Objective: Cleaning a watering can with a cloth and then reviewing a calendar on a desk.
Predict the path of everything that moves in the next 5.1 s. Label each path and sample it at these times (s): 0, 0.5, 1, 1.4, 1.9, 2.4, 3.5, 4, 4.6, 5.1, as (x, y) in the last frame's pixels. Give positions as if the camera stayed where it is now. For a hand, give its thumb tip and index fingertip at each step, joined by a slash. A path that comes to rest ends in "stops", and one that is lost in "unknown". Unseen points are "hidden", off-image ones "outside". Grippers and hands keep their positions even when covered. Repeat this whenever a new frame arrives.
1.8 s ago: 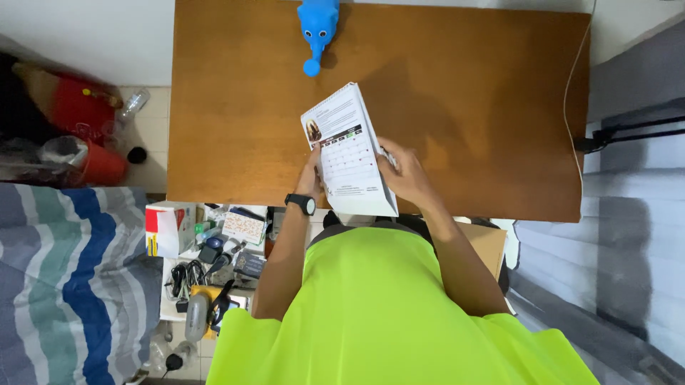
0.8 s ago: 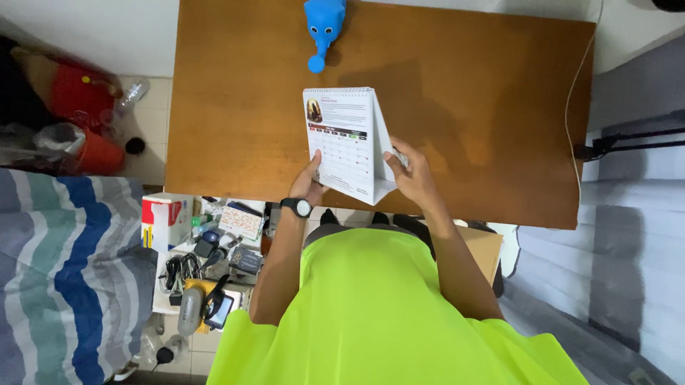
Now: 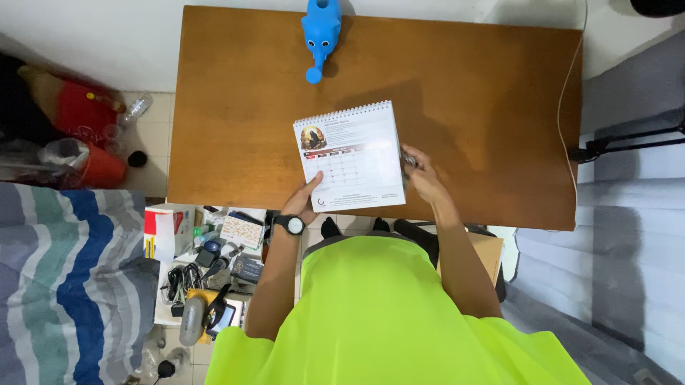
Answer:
white spiral desk calendar: (350, 157) (352, 154) (380, 153) (415, 158) (433, 157) (412, 142) (402, 163) (378, 181) (358, 152) (359, 128)
small grey cloth: (409, 159) (412, 158) (462, 165) (535, 168) (485, 145) (394, 148) (393, 120) hidden hidden (433, 153)
left hand: (328, 164)/(329, 166) (327, 168)/(322, 159) (356, 161)/(350, 149) (383, 163)/(377, 151) (406, 169)/(399, 155) (379, 163)/(371, 152) (371, 174)/(355, 153) (348, 169)/(356, 161) (329, 160)/(350, 159) (331, 151)/(337, 145)
right hand: (406, 166)/(406, 147) (398, 158)/(394, 143) (461, 160)/(478, 137) (538, 162)/(583, 146) (471, 154)/(499, 130) (391, 169)/(385, 147) (392, 116)/(390, 113) (425, 126)/(407, 117) (399, 165)/(380, 159) (431, 154)/(432, 137)

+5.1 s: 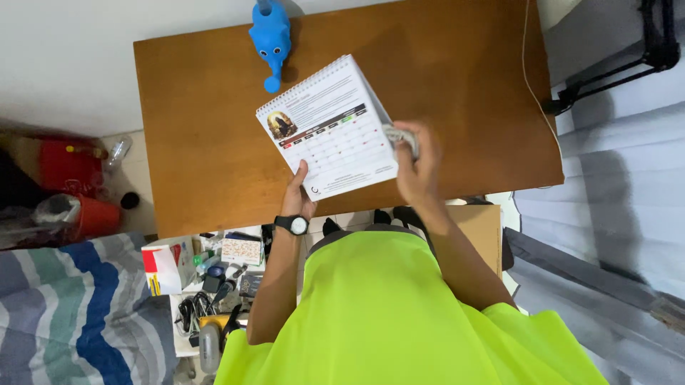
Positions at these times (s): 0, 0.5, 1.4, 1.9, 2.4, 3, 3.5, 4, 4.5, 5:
white spiral desk calendar: (329, 128) (330, 114) (357, 130) (371, 154) (325, 136) (335, 143) (351, 168) (321, 131) (361, 141) (348, 127)
small grey cloth: (401, 139) (393, 122) hidden hidden (393, 134) hidden hidden (386, 135) hidden hidden
left hand: (305, 157)/(312, 149) (315, 148)/(307, 139) (314, 146)/(318, 151) (336, 162)/(335, 164) (293, 154)/(294, 156) (301, 152)/(318, 146) (310, 156)/(340, 153) (275, 128)/(305, 120) (320, 129)/(352, 130) (293, 126)/(340, 122)
right hand: (400, 140)/(396, 124) (397, 125)/(400, 94) (385, 153)/(383, 132) (336, 143)/(330, 114) (390, 132)/(397, 111) (330, 196)/(316, 168) (347, 118)/(348, 99) (382, 137)/(389, 114) (345, 162)/(342, 135) (336, 177)/(341, 137)

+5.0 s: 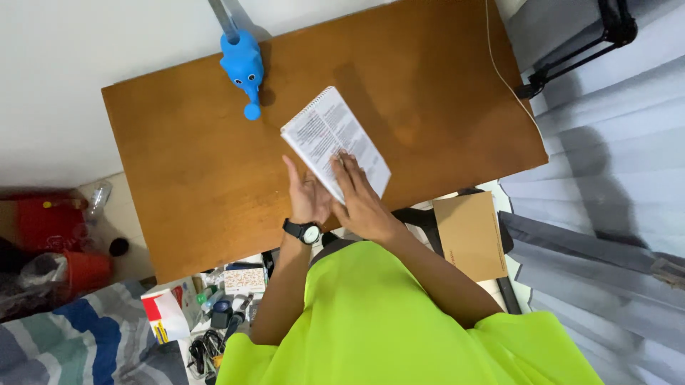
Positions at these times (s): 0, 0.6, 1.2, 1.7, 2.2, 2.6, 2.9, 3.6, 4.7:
white spiral desk calendar: (337, 147) (306, 145) (291, 145) (287, 147) (287, 155) (289, 156) (302, 145) (383, 93) (449, 25)
small grey cloth: hidden (378, 185) (358, 160) (354, 162) (349, 169) (352, 165) (361, 157) (361, 173) hidden
left hand: (283, 155)/(328, 143) (282, 147)/(267, 150) (263, 156)/(259, 153) (259, 163)/(254, 157) (260, 174)/(253, 168) (262, 169)/(251, 157) (276, 158)/(262, 147) (348, 127)/(348, 117) (411, 12)/(403, 24)
right hand: (333, 197)/(332, 157) (375, 151)/(371, 173) (345, 153)/(350, 137) (338, 158)/(350, 145) (329, 169)/(349, 160) (331, 168)/(354, 162) (343, 154)/(361, 144) (442, 82)/(447, 80) (484, 28)/(490, 23)

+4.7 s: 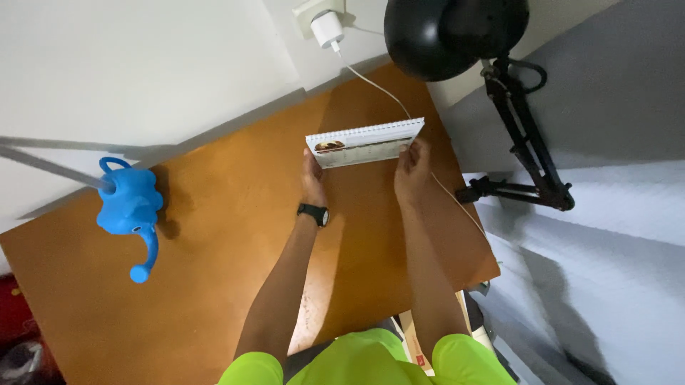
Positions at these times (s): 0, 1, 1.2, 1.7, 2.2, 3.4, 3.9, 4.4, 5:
white spiral desk calendar: (364, 143) (362, 113) (362, 114) (362, 112) (359, 110) (359, 113) (361, 102) (361, 102) hidden
left hand: (306, 148)/(311, 141) (324, 114)/(308, 121) (327, 127)/(316, 126) (324, 128)/(307, 127) (325, 134)/(303, 127) (329, 132)/(305, 123) (326, 194)/(314, 185) (306, 347)/(305, 332) outside
right hand: (406, 146)/(413, 139) (377, 123)/(412, 113) (376, 124)/(410, 117) (368, 133)/(404, 124) (368, 138)/(407, 122) (360, 132)/(403, 119) (349, 193)/(369, 176) (342, 324)/(343, 311) (389, 380)/(388, 368)

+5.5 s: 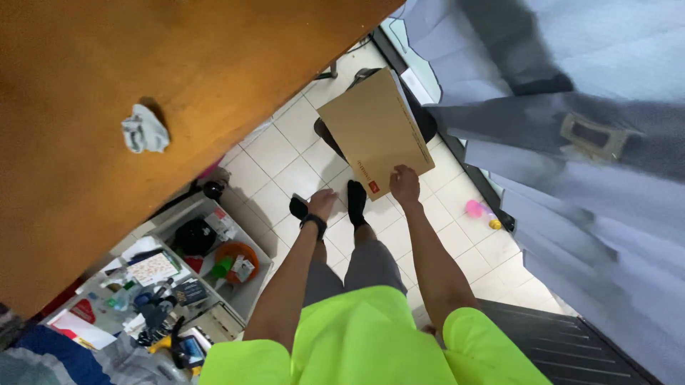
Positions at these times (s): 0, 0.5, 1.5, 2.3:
left hand: (339, 191)/(334, 187) (364, 163)/(350, 162) (358, 159)/(357, 160) (364, 159)/(363, 150)
right hand: (394, 173)/(395, 168) (398, 155)/(410, 141) (399, 159)/(406, 142) (408, 164)/(420, 145)

